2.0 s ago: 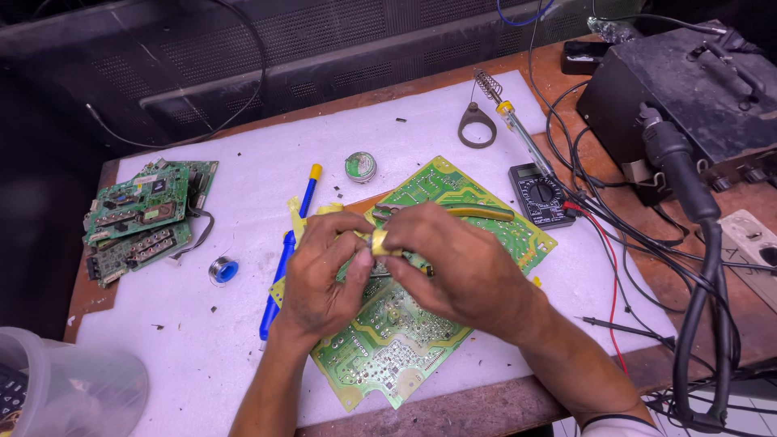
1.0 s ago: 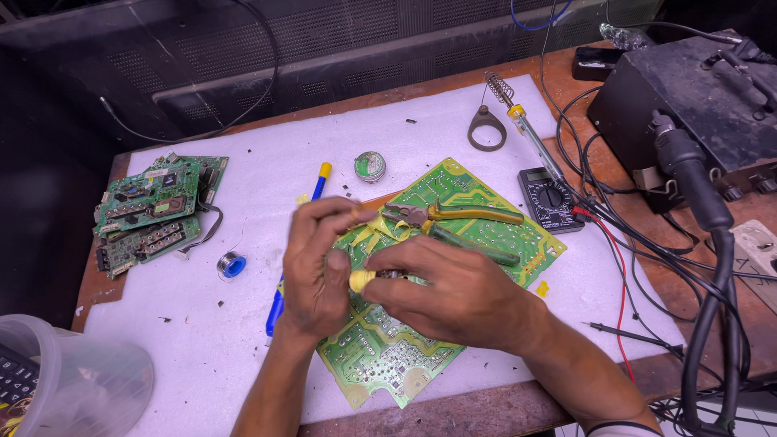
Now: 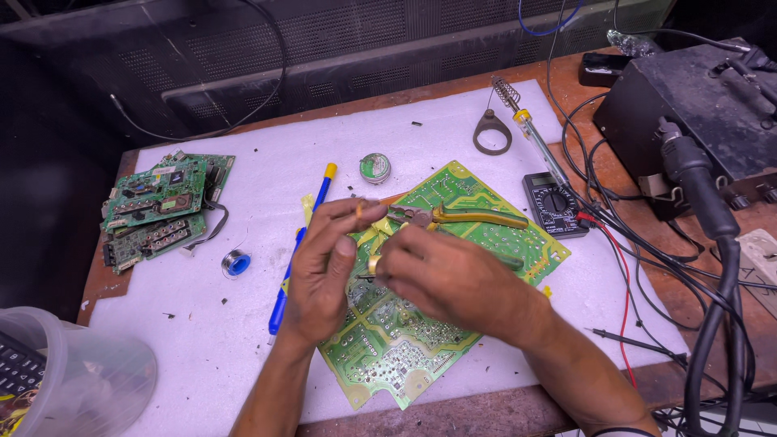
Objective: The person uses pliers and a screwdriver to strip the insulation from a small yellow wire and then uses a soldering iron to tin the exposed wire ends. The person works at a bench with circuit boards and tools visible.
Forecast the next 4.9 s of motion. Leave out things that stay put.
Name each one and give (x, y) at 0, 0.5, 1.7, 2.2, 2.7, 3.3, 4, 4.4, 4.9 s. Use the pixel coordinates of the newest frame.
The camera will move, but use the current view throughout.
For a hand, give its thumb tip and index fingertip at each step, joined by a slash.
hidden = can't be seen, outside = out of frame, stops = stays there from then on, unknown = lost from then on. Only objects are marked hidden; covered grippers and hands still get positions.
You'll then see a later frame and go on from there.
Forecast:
small yellow-taped transformer coil: (375, 263) (374, 255) (432, 240) (444, 228) (445, 241) (440, 256) (407, 255) (390, 268) (368, 272)
thin copper wire: (359, 210) (359, 210) (391, 228) (398, 250) (404, 254) hidden hidden hidden hidden
left hand: (341, 237)/(381, 213) (341, 253)/(379, 210) (389, 242)/(408, 231) (393, 255)/(404, 250) (400, 263)/(400, 256) (404, 259)/(373, 250) (275, 259)/(276, 239) outside (132, 281)/(92, 254)
right hand: (389, 282)/(386, 273) (384, 267)/(387, 267) (388, 266)/(379, 209) (401, 247)/(406, 240) (397, 266)/(401, 249) (399, 281)/(410, 265) (378, 298)/(397, 239) (385, 281)/(376, 255) (371, 300)/(361, 263)

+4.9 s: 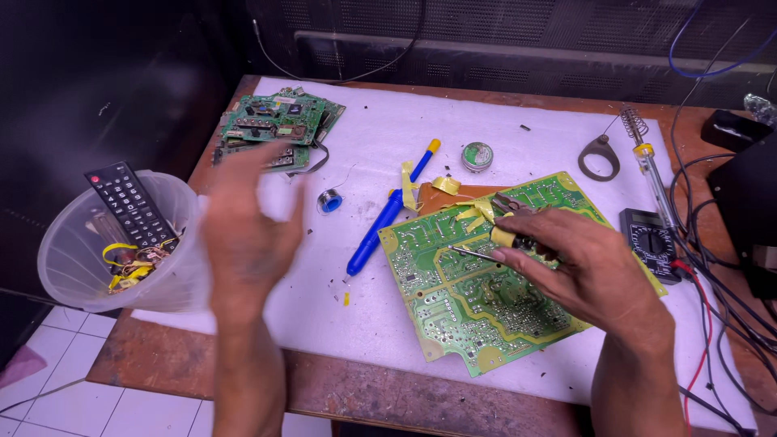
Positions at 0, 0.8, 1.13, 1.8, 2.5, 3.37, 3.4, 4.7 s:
small yellow-taped transformer coil: (505, 238) (502, 192) (510, 178) (518, 173) (482, 149) (456, 133) (457, 134) (490, 157)
screwdriver with yellow and black handle: (495, 260) (495, 260) (495, 260) (495, 260) (495, 260) hidden hidden (522, 207)
left hand: (302, 177)/(284, 141) (499, 199)/(512, 172) (506, 188)/(514, 163) (499, 169)/(512, 167) (487, 151)/(488, 131) (448, 130)/(461, 107) (450, 130)/(463, 108) (483, 154)/(499, 129)
right hand: (500, 263)/(500, 228) (515, 216)/(511, 185) (525, 192)/(533, 168) (545, 187)/(544, 146) (546, 200)/(537, 173) (511, 222)/(493, 208) (516, 217)/(493, 195) (522, 193)/(504, 172)

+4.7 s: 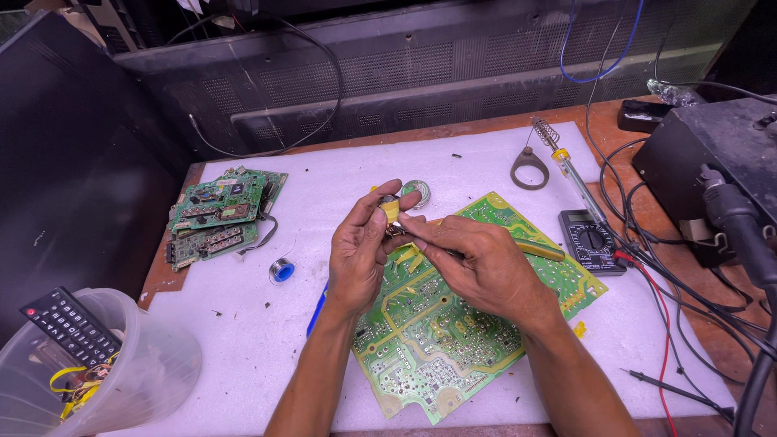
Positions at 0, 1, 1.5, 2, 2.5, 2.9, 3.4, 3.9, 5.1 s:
small yellow-taped transformer coil: (390, 211) (393, 214) (388, 210) (390, 213) (390, 212) (392, 216) (406, 222) (395, 218) (332, 229)
screwdriver with yellow and black handle: (439, 246) (440, 246) (440, 251) (439, 257) (439, 261) (444, 258) (450, 254) (457, 249) (375, 262)
left hand: (379, 212)/(394, 184) (386, 218)/(399, 187) (382, 218)/(385, 186) (389, 227)/(377, 189) (391, 227)/(381, 187) (392, 229)/(384, 189) (403, 230)/(405, 192) (395, 224)/(400, 191) (318, 237)/(352, 220)
right hand: (418, 242)/(398, 226) (419, 235)/(400, 208) (412, 236)/(397, 213) (412, 233)/(399, 207) (413, 234)/(403, 209) (410, 227)/(394, 196) (439, 234)/(418, 218) (424, 234)/(429, 215) (387, 263)/(387, 298)

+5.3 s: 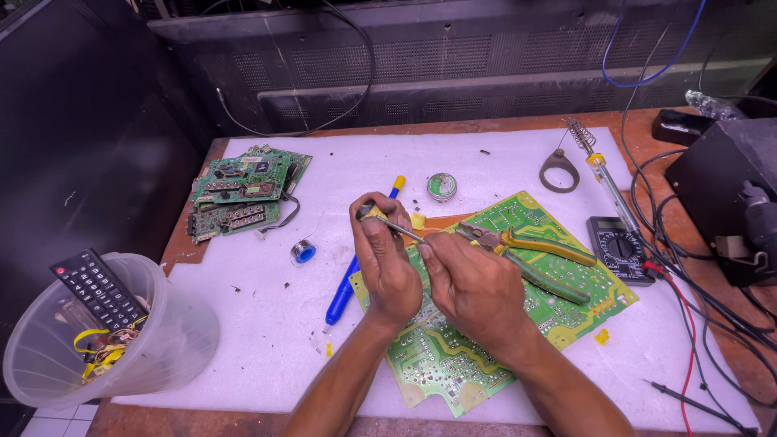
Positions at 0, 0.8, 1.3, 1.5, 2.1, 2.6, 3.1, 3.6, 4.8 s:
small yellow-taped transformer coil: (373, 215) (388, 208) (444, 225) (428, 217) (466, 217) (468, 216) (457, 224) (454, 217) (417, 188)
screwdriver with yellow and black handle: (426, 244) (442, 236) (506, 252) (491, 239) (519, 230) (521, 220) (506, 225) (527, 213) (477, 223)
left hand: (365, 222)/(390, 205) (393, 216)/(413, 206) (456, 235)/(439, 233) (439, 222)/(439, 211) (466, 227)/(473, 183) (479, 231)/(462, 198) (478, 230)/(457, 202) (446, 218)/(442, 175) (407, 193)/(414, 159)
right hand: (424, 247)/(429, 260) (443, 240)/(436, 243) (513, 263)/(519, 269) (493, 245)/(487, 238) (477, 226)/(473, 203) (486, 206)/(478, 201) (480, 209)/(472, 212) (497, 215)/(491, 211) (484, 236)/(464, 201)

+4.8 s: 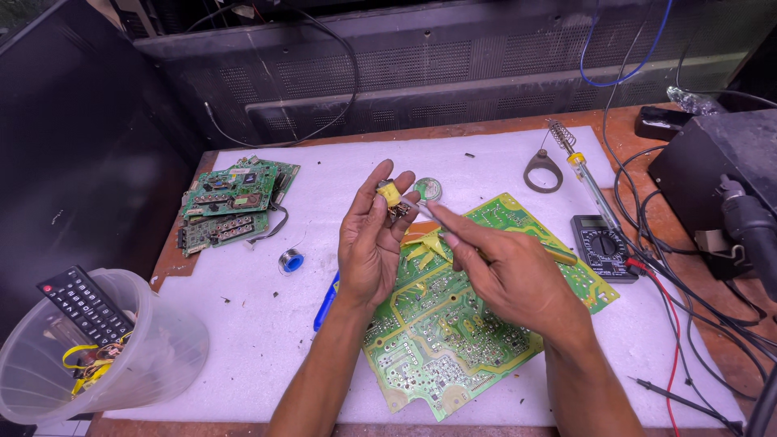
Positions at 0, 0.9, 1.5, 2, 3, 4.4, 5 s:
small yellow-taped transformer coil: (390, 195) (384, 197) (364, 195) (364, 201) (379, 246) (418, 234) (430, 226)
screwdriver with yellow and black handle: (447, 228) (440, 237) (414, 235) (421, 236) (449, 230) (469, 237) (477, 228)
left hand: (379, 200)/(386, 167) (377, 203)/(380, 174) (363, 202)/(359, 173) (352, 203)/(364, 178) (359, 212)/(395, 260) (446, 259)/(421, 210) (421, 240)/(440, 208)
right hand: (453, 241)/(434, 207) (447, 244)/(420, 217) (419, 244)/(396, 239) (414, 235)/(403, 232) (452, 223)/(440, 262) (443, 226)/(437, 229) (449, 219)/(441, 237)

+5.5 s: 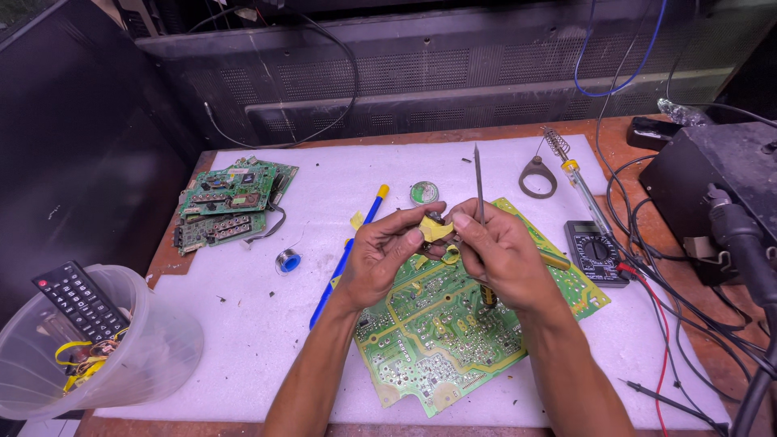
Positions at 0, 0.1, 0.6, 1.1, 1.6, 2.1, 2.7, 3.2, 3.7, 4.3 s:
small yellow-taped transformer coil: (433, 228) (430, 230) (426, 214) (427, 222) (427, 225) (428, 234) (424, 225) (421, 220) (424, 236) (434, 225)
screwdriver with yellow and black handle: (482, 222) (483, 222) (478, 225) (476, 232) (477, 223) (478, 222) (487, 227) (479, 223) (492, 236) (492, 216)
left hand: (422, 234)/(439, 204) (414, 231)/(437, 208) (415, 221)/(429, 194) (445, 240)/(429, 201) (411, 223)/(438, 215) (417, 230)/(445, 213) (426, 229)/(434, 209) (401, 214)/(434, 217) (396, 212)/(427, 194) (430, 232)/(442, 219)
right hand: (464, 217)/(448, 229) (468, 215)/(452, 226) (424, 234)/(437, 200) (446, 219)/(440, 216) (455, 223)/(447, 230) (462, 219)/(447, 226) (455, 231)/(464, 232) (456, 232)/(430, 205) (446, 230)/(434, 222) (467, 199)/(454, 216)

